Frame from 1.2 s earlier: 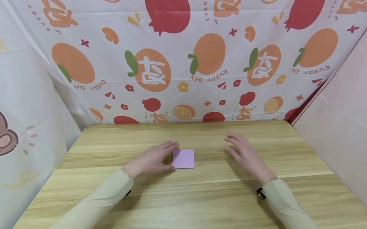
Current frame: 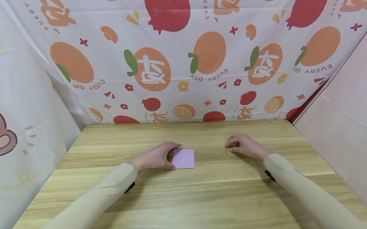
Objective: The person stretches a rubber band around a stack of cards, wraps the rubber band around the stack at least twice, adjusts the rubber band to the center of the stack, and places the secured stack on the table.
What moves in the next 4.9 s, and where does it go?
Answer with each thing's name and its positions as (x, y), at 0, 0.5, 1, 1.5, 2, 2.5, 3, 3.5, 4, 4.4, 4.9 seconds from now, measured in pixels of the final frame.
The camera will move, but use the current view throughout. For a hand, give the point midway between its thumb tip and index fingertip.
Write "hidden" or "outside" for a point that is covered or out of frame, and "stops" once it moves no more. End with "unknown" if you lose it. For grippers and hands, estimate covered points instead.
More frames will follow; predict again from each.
thin tan rubber band: (228, 151) (228, 152) (229, 149) (230, 147) (228, 145) (226, 144) (222, 140) (216, 139) (210, 138) (207, 138) (201, 140)
left hand: (168, 158) (170, 157) (169, 158) (170, 158) (170, 158) (170, 157) (168, 155) (169, 152) (170, 151) (171, 151) (173, 151)
right hand: (218, 150) (218, 150) (219, 147) (220, 146) (219, 143) (216, 142) (211, 140) (205, 138) (200, 137) (196, 138) (190, 140)

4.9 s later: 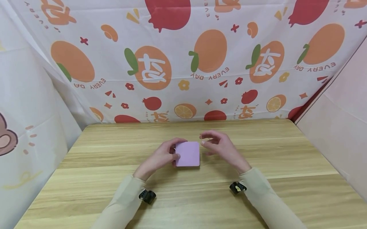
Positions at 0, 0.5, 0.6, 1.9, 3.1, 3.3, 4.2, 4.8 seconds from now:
stack of pink cards: (188, 154) (189, 154) (189, 154) (188, 145) (173, 133) (173, 134) (175, 138) (182, 138)
thin tan rubber band: (202, 139) (198, 141) (197, 141) (194, 141) (183, 143) (180, 140) (185, 141) (189, 139)
left hand: (174, 150) (175, 150) (176, 150) (171, 149) (159, 137) (159, 138) (162, 142) (167, 142)
right hand: (191, 140) (187, 141) (186, 143) (186, 147) (177, 171) (173, 162) (183, 146) (189, 147)

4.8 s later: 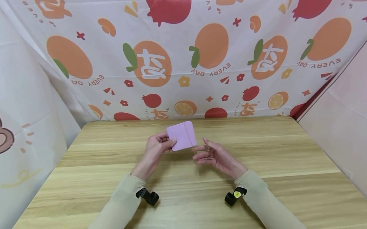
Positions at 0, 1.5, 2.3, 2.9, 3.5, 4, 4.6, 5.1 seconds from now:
stack of pink cards: (182, 136) (193, 149) (190, 149) (183, 139) (181, 139) (180, 140) (185, 145) (188, 150)
thin tan rubber band: (189, 137) (201, 149) (197, 148) (189, 138) (187, 137) (185, 138) (190, 145) (194, 149)
left hand: (166, 140) (176, 152) (172, 152) (167, 143) (166, 142) (164, 143) (169, 149) (172, 154)
right hand: (189, 145) (187, 144) (189, 146) (183, 155) (181, 152) (184, 150) (190, 142) (191, 140)

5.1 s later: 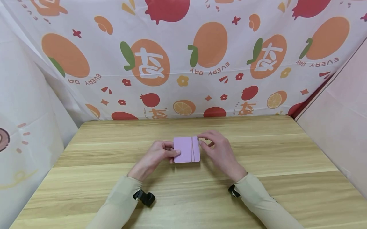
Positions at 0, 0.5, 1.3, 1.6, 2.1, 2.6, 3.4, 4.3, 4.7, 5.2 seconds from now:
stack of pink cards: (187, 149) (190, 152) (191, 152) (192, 153) (195, 157) (195, 157) (185, 144) (183, 141) (184, 142) (187, 144)
thin tan rubber band: (193, 149) (196, 151) (197, 153) (198, 153) (200, 157) (200, 157) (190, 144) (188, 140) (189, 141) (190, 144)
left hand: (170, 154) (173, 156) (174, 153) (175, 154) (178, 159) (177, 158) (168, 146) (166, 144) (167, 144) (169, 146)
right hand: (189, 140) (191, 141) (190, 142) (190, 142) (190, 146) (190, 144) (187, 152) (183, 154) (182, 157) (181, 159)

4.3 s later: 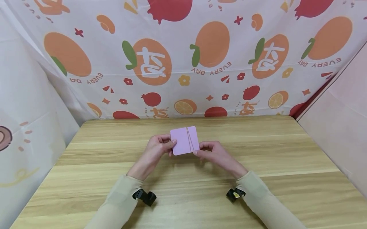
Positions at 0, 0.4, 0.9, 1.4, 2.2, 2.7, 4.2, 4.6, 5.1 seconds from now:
stack of pink cards: (185, 141) (186, 142) (188, 144) (188, 146) (191, 149) (194, 152) (192, 150) (188, 144) (187, 143)
thin tan rubber band: (189, 140) (190, 141) (192, 143) (192, 145) (195, 149) (198, 153) (195, 150) (190, 144) (189, 142)
left hand: (167, 143) (168, 144) (170, 146) (170, 147) (175, 151) (177, 154) (175, 151) (170, 146) (169, 144)
right hand: (185, 154) (183, 156) (182, 159) (184, 156) (188, 139) (190, 140) (190, 139) (183, 151) (182, 156)

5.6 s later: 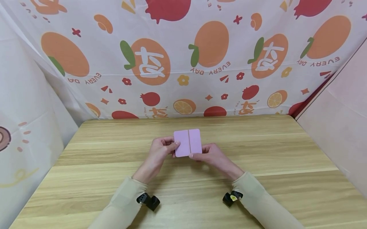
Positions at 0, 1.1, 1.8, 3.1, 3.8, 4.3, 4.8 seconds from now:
stack of pink cards: (188, 142) (189, 147) (196, 155) (186, 144) stops
thin tan rubber band: (189, 142) (190, 147) (197, 155) (187, 143) stops
left hand: (170, 145) (171, 149) (178, 156) (169, 145) stops
right hand: (182, 158) (187, 143) (189, 143) (182, 153) (179, 158) (179, 159) (182, 150)

